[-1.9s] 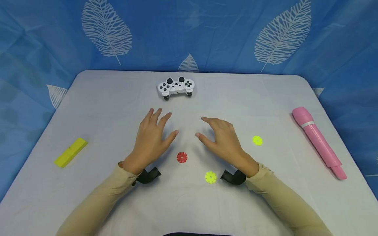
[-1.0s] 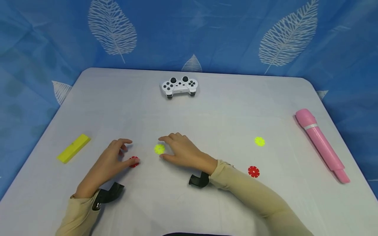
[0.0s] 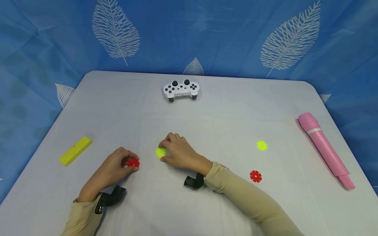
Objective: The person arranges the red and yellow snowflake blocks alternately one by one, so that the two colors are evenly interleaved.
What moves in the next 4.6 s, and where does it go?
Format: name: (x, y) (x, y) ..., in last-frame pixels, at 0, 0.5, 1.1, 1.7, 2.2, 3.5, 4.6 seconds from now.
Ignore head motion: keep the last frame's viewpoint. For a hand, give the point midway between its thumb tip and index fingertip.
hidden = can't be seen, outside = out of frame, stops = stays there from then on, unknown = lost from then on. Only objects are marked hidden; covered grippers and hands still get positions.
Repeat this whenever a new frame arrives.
red snowflake block: (133, 164) (134, 162) (133, 163) (141, 146) (154, 122) (165, 121) (165, 121)
left hand: (138, 165) (141, 165) (139, 165) (147, 148) (160, 122) (168, 121) (168, 121)

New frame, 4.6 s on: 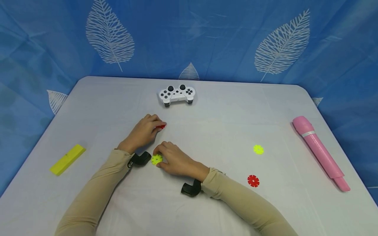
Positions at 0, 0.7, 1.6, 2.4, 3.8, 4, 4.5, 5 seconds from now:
yellow snowflake block: (157, 159) (153, 163) (161, 150) (170, 126) stops
right hand: (156, 161) (152, 165) (161, 152) (172, 125) (170, 125) (169, 125) (169, 126) (170, 133)

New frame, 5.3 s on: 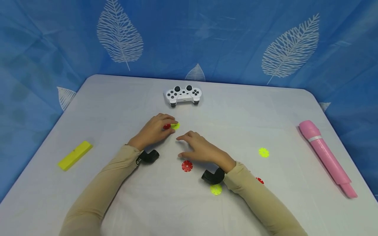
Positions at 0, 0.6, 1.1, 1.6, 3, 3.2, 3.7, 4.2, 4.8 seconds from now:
red snowflake block: (187, 166) (187, 166) (187, 166) (187, 166) (185, 169) (185, 169) (187, 172) (189, 168) (193, 159)
right hand: (179, 148) (188, 172) (186, 170) (185, 168) (183, 176) (182, 177) (183, 175) (185, 170) (190, 162)

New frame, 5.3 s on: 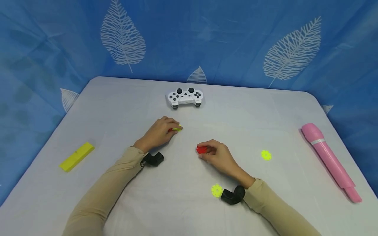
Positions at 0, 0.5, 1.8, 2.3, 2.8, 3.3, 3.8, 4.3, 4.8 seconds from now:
red snowflake block: (202, 150) (197, 130) (186, 127) (186, 128) stops
left hand: (181, 131) (181, 129) (180, 128) (180, 128) (180, 128) (185, 129) (188, 130) stops
right hand: (199, 152) (196, 131) (187, 127) (185, 128) (189, 131) (201, 157) (214, 176) (213, 183) (213, 187)

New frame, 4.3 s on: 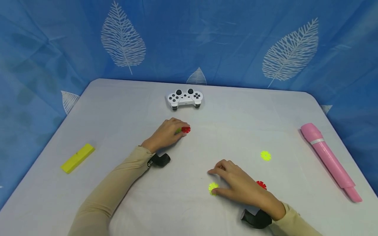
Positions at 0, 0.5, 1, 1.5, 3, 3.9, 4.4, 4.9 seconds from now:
yellow snowflake block: (213, 188) (213, 188) (214, 188) (213, 188) (210, 189) (220, 160) (220, 150) (204, 131)
right hand: (212, 183) (212, 187) (212, 191) (211, 192) (209, 190) (221, 160) (219, 151) (203, 132)

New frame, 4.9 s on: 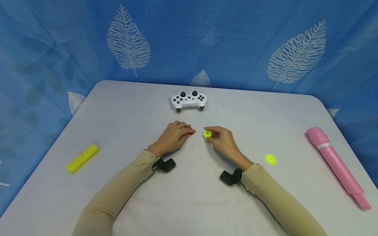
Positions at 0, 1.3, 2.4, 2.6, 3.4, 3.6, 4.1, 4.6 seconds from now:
yellow snowflake block: (207, 134) (198, 131) stops
left hand: (193, 133) (192, 132) (193, 132) (194, 132) (200, 132) (200, 132) (201, 132) (204, 133)
right hand: (207, 134) (197, 131) (202, 139) (209, 146) (245, 173) (255, 177) (260, 189) (262, 191)

